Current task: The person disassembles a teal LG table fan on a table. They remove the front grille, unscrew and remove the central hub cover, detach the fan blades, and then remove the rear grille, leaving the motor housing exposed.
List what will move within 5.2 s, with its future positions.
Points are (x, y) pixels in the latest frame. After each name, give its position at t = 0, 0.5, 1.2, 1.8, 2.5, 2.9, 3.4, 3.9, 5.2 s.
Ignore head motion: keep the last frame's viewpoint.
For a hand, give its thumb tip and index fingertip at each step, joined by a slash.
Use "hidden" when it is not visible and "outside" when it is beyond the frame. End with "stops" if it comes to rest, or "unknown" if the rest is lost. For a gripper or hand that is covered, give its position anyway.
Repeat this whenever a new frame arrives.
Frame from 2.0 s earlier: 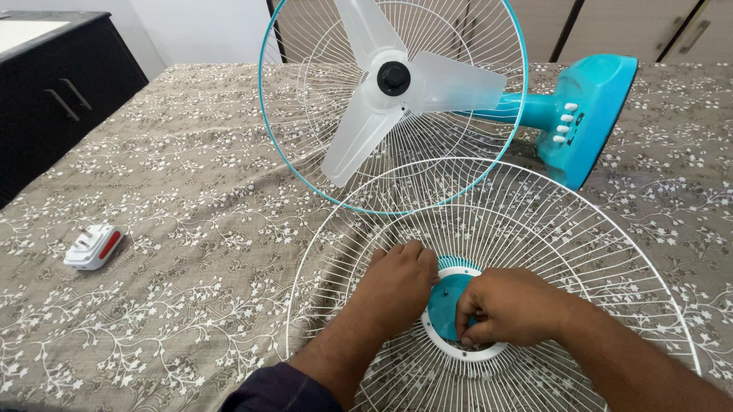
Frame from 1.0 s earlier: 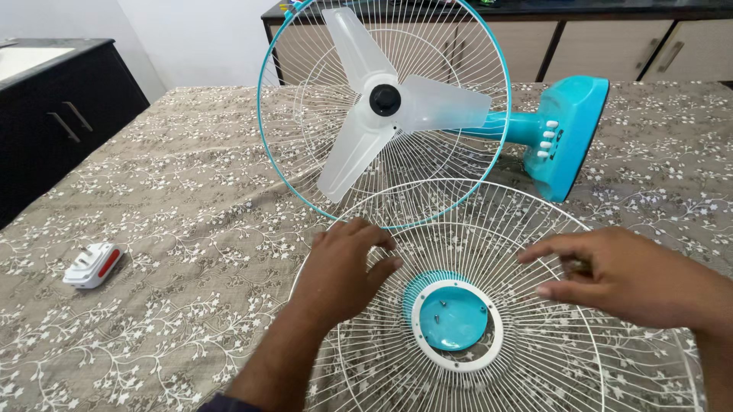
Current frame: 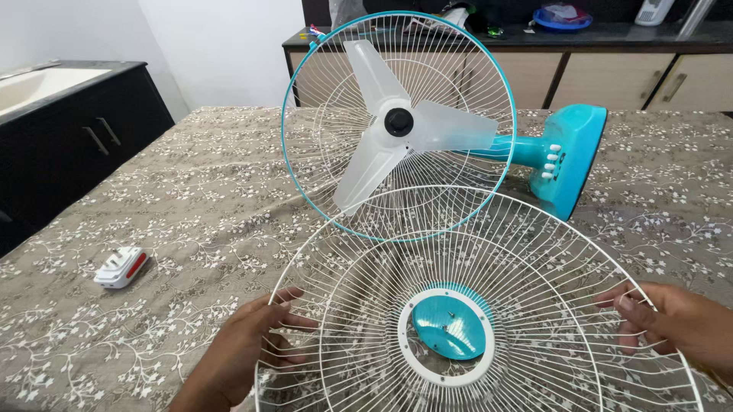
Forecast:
white wire front grille: (447, 338) (304, 350) (171, 325) (137, 224) (215, 195) (222, 187) stops
round teal hub cover: (451, 324) (451, 324) (452, 325) (403, 327) (403, 328) (369, 322) (312, 303) (209, 290) (161, 283)
yellow screwdriver: hidden (573, 353) hidden hidden hidden (431, 295) (406, 294) (381, 293) (439, 291)
left hand: (282, 300)/(298, 297) (98, 370)/(128, 355) outside (8, 357)/outside (159, 236)/(150, 255) (170, 252)/(171, 256) (292, 312)/(296, 306) (187, 304)/(184, 298) (121, 307)/(107, 308)
right hand: (613, 291)/(609, 308) (505, 279)/(487, 287) (472, 301)/(478, 291) (430, 303)/(438, 309) (433, 309)/(442, 318) (402, 303)/(412, 310) (361, 292)/(363, 299) (353, 302)/(367, 307) (418, 299)/(416, 295)

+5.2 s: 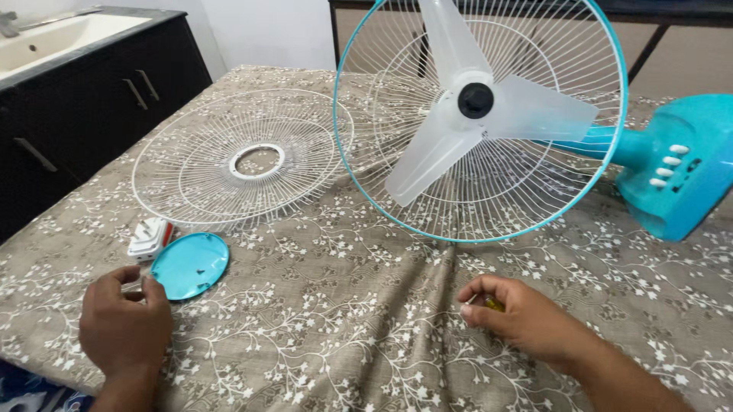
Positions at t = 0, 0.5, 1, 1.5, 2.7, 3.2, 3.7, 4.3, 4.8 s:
round teal hub cover: (189, 265) (184, 242) stops
yellow screwdriver: (493, 304) (600, 306) (593, 309) (589, 306) (586, 287) (595, 294) (601, 324) (586, 326) (619, 330)
teal table fan body with rear grille: (527, 119) (527, 119) (506, 120) (529, 117) (524, 140) (542, 129) (549, 151) stops
translucent three-blade propeller: (473, 108) (473, 108) (464, 109) (495, 94) (488, 128) (506, 109) (501, 135) (493, 143) (493, 142)
black blade-retaining knob: (475, 101) (475, 101) (466, 104) (500, 88) (494, 124) (515, 104) (508, 131) (500, 139) (501, 138)
left hand: (147, 280)/(133, 280) (313, 232)/(302, 221) (377, 209)/(370, 195) (402, 212)/(389, 198) (381, 227)/(369, 190) (365, 226)/(360, 175) (370, 245)/(365, 202) (376, 233)/(377, 211) (308, 221)/(314, 221)
right hand: (468, 310)/(464, 304) (615, 252)/(576, 252) (599, 255)/(561, 256) (596, 250)/(550, 248) (559, 246)/(552, 217) (579, 253)/(571, 224) (582, 279)/(576, 252) (572, 269)/(563, 262) (606, 274)/(583, 260)

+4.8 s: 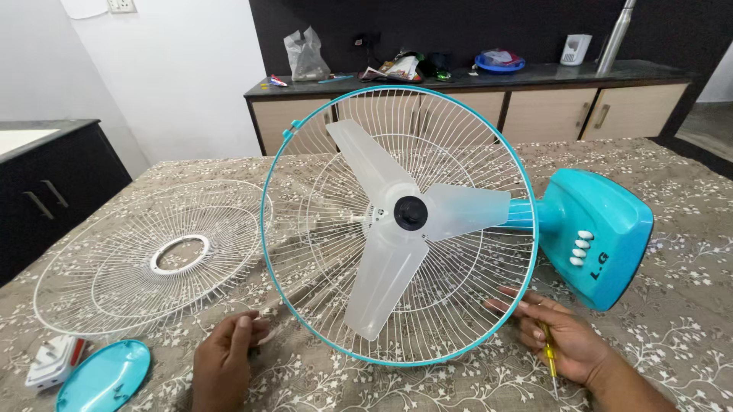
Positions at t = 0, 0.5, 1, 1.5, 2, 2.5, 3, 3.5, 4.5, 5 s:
yellow screwdriver: (550, 357) (559, 366) (591, 372) (423, 389) (237, 345) (195, 348) (192, 364) stops
left hand: (250, 320)/(257, 317) (244, 396)/(206, 366) (231, 403)/(201, 370) (395, 406)/(392, 379) (230, 373)/(226, 365) (207, 375)/(181, 361) (372, 293)/(336, 245) (422, 283)/(386, 224) stops
right hand: (528, 305)/(509, 296) (559, 304)/(533, 307) (616, 306)/(552, 308) (432, 346)/(421, 340) (426, 379)/(423, 343) (435, 387)/(429, 350) (444, 273)/(450, 258) (402, 242)/(421, 212) (405, 238)/(422, 212) (395, 225)/(438, 230)

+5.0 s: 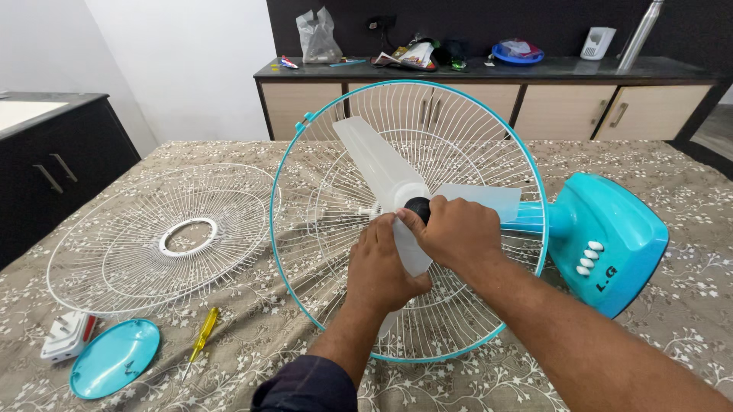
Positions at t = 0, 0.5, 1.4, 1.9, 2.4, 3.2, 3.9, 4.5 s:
left hand: (422, 277)/(393, 218) (424, 281)/(395, 218) (420, 282)/(393, 219) (429, 280)/(394, 221) (418, 327)/(409, 259) (321, 269)/(324, 262) (397, 326)/(365, 289) (371, 328)/(344, 281)
right hand: (400, 216)/(441, 223) (407, 218)/(441, 220) (412, 230)/(435, 214) (408, 219)/(436, 224) (416, 234)/(439, 199) (413, 232)/(412, 208) (411, 241)/(437, 198) (413, 247)/(447, 242)

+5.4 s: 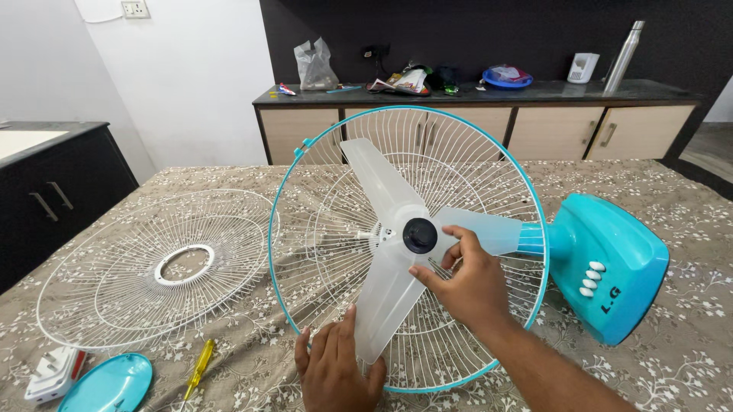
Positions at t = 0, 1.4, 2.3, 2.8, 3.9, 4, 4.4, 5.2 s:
black blade-retaining knob: (419, 236) (421, 237) (421, 237) (438, 234) (548, 373) (551, 376) (557, 374) (557, 374)
left hand: (374, 357)/(347, 304) (371, 364)/(348, 307) (370, 362)/(350, 308) (372, 362)/(350, 307) (372, 362)/(345, 307) (381, 359)/(346, 304) (385, 294)/(351, 265) (399, 305)/(393, 297)
right hand: (413, 272)/(441, 246) (406, 267)/(436, 220) (413, 259)/(426, 220) (416, 242)/(435, 232) (554, 389)/(548, 338) (553, 376)/(554, 342) (467, 312)/(480, 301) (430, 237)/(418, 240)

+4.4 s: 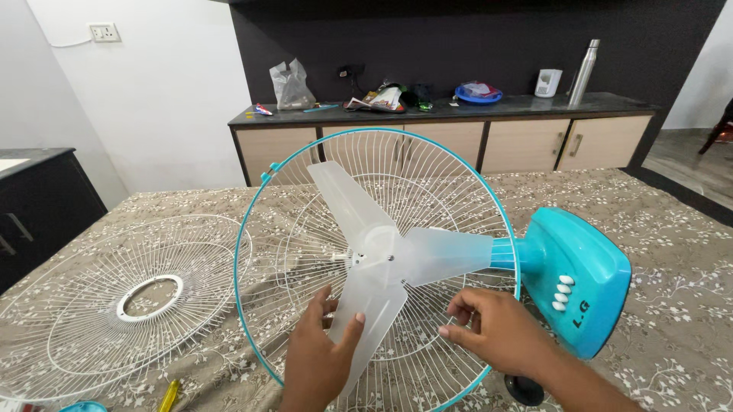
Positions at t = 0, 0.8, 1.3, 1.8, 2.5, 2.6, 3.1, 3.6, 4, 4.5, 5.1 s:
translucent three-blade propeller: (386, 259) (395, 258) (405, 258) (415, 271) (82, 309) (90, 319) (148, 315) (158, 315) stops
black blade-retaining knob: (523, 389) (523, 389) (523, 389) (523, 389) (523, 389) (523, 389) (523, 389) (523, 389) (523, 389) (542, 396) outside
left hand: (360, 316)/(325, 287) (375, 326)/(369, 318) (375, 324)/(371, 310) (389, 371)/(395, 360) outside outside/(172, 407) (145, 370)/(117, 378) (213, 407)/outside (381, 381)/(371, 375) outside/(530, 383) outside/(533, 404)
right hand: (442, 330)/(455, 318) (403, 256)/(392, 259) (411, 258)/(401, 262) (433, 282)/(415, 278) (339, 390)/(346, 379) outside/(351, 403) outside/(355, 411) outside/(353, 409) (454, 405)/(460, 396) (547, 384)/(546, 369) (538, 391)/(538, 377)

